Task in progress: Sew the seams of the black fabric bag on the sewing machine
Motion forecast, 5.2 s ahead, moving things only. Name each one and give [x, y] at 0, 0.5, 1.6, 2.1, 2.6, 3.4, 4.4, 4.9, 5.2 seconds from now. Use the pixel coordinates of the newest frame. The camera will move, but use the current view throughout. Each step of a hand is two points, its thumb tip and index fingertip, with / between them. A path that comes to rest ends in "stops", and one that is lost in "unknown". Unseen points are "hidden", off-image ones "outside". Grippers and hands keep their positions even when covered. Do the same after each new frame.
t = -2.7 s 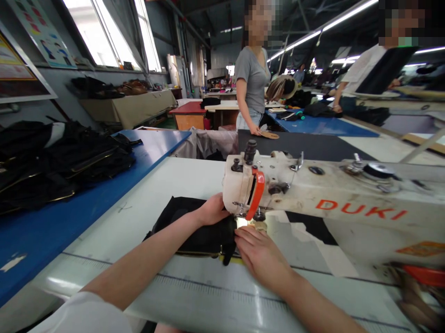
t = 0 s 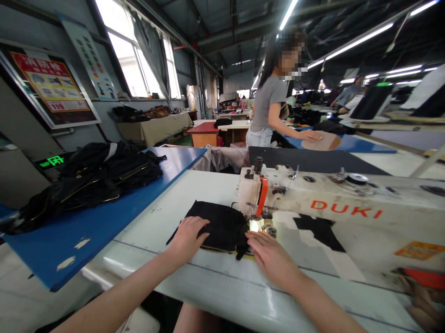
left hand: [207, 233]/[210, 225] [212, 241]/[213, 237] [246, 238]/[249, 226] [239, 235]/[244, 235] [248, 243]/[247, 243] [242, 237]/[251, 238] [242, 239]/[250, 239] [238, 237]/[247, 237] [239, 232]/[248, 234]
right hand: [257, 249]/[247, 246] [256, 249]/[246, 247] [258, 253]/[246, 244] [257, 252]/[246, 248] [256, 255]/[246, 248] [258, 254]/[248, 247] [259, 245]/[249, 239] [257, 241]/[249, 237] [256, 237]/[250, 234]

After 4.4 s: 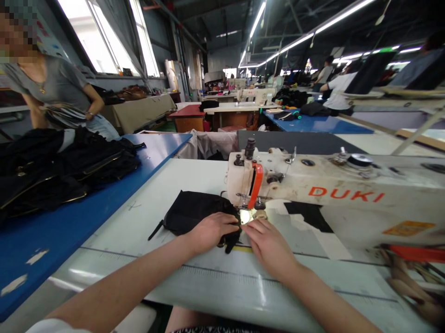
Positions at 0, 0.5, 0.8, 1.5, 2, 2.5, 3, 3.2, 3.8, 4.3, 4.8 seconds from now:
left hand: [232, 232]/[240, 231] [228, 229]/[238, 228] [229, 224]/[239, 225] [227, 223]/[239, 224] [229, 217]/[238, 219] [227, 217]/[235, 222] [228, 223]/[239, 226] [229, 223]/[238, 227] [234, 230]/[238, 229] [230, 230]/[241, 228] [229, 231]/[239, 229]
right hand: [250, 237]/[240, 231] [248, 231]/[240, 228] [248, 228]/[241, 224] [248, 229]/[240, 226] [249, 231]/[241, 228] [241, 228]/[239, 229] [244, 230]/[244, 233] [247, 234]/[242, 233] stops

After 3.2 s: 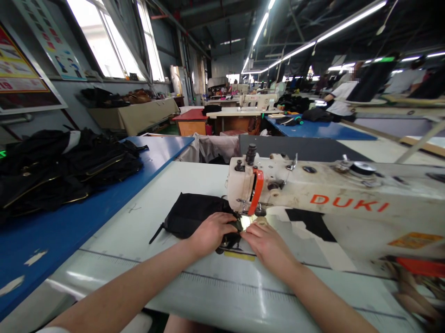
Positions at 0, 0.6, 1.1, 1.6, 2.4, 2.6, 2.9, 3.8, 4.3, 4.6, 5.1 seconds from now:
black fabric zipper bag: [200, 217] [200, 217] [200, 218] [200, 218] [199, 214] [199, 215] [198, 215] [184, 250] outside outside outside
left hand: [229, 228]/[238, 233] [233, 236]/[238, 235] [229, 236]/[241, 235] [229, 237]/[239, 236] [232, 226]/[241, 224] [231, 226]/[240, 224] [229, 229]/[239, 227] [144, 241]/[143, 243] outside unknown
right hand: [247, 240]/[242, 239] [248, 240]/[241, 239] [249, 239]/[241, 239] [247, 239]/[241, 237] [250, 232]/[244, 231] [250, 232]/[244, 230] [251, 233]/[243, 230] [232, 268]/[225, 262] outside/[231, 283] outside outside

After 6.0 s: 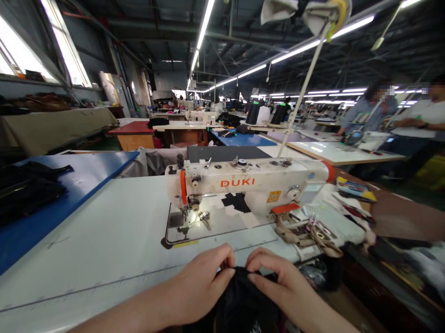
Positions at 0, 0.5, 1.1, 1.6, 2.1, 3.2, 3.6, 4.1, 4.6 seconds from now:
black fabric zipper bag: [240, 305] [247, 299] [238, 300] [236, 301] [231, 298] [135, 314] [134, 314] outside [129, 263]
left hand: [231, 270]/[233, 273] [237, 284]/[238, 275] [229, 271]/[226, 272] [227, 266]/[226, 272] [219, 271]/[218, 270] [143, 249]/[147, 243] [141, 246]/[145, 242] [103, 249]/[110, 250] [169, 226]/[171, 227]
right hand: [252, 273]/[253, 280] [251, 266]/[253, 275] [237, 272]/[237, 281] [234, 268]/[234, 277] [229, 265]/[228, 272] [164, 250]/[167, 258] [163, 248]/[167, 246] [113, 280]/[123, 290] [168, 250]/[171, 248]

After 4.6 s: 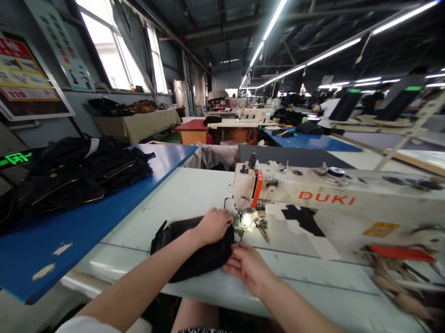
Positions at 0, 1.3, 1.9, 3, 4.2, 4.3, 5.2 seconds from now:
black fabric zipper bag: [195, 248] [201, 242] [208, 229] [210, 227] [209, 228] [209, 228] [212, 231]
left hand: [228, 224]/[230, 226] [234, 223]/[234, 217] [238, 212]/[239, 209] [237, 211]/[242, 207] [221, 214]/[216, 212] [223, 213]/[219, 215] [217, 205]/[219, 205]
right hand: [229, 250]/[232, 249] [241, 241]/[238, 243] [246, 231]/[243, 233] [247, 233]/[244, 233] stops

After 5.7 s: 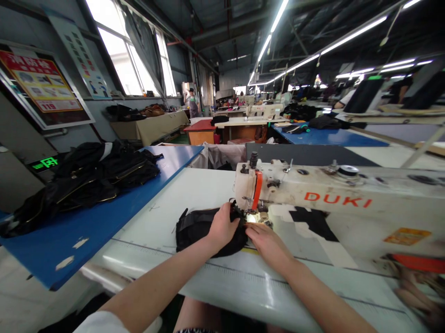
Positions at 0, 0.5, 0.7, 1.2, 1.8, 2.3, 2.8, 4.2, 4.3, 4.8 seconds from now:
left hand: [235, 219]/[234, 209] [230, 218]/[234, 213] [231, 216]/[235, 216] [234, 222]/[237, 223] [237, 229]/[241, 227] [238, 226]/[236, 228] [240, 224]/[238, 224] [244, 231]/[245, 231] [244, 230]/[245, 231] [239, 233]/[248, 230]
right hand: [252, 236]/[244, 234] [255, 235]/[244, 233] [255, 236]/[244, 233] [252, 237]/[246, 237] [249, 247]/[242, 241] [249, 248]/[242, 240] [250, 246]/[242, 240] [251, 246]/[242, 240] [251, 246]/[242, 240] [252, 249]/[243, 243]

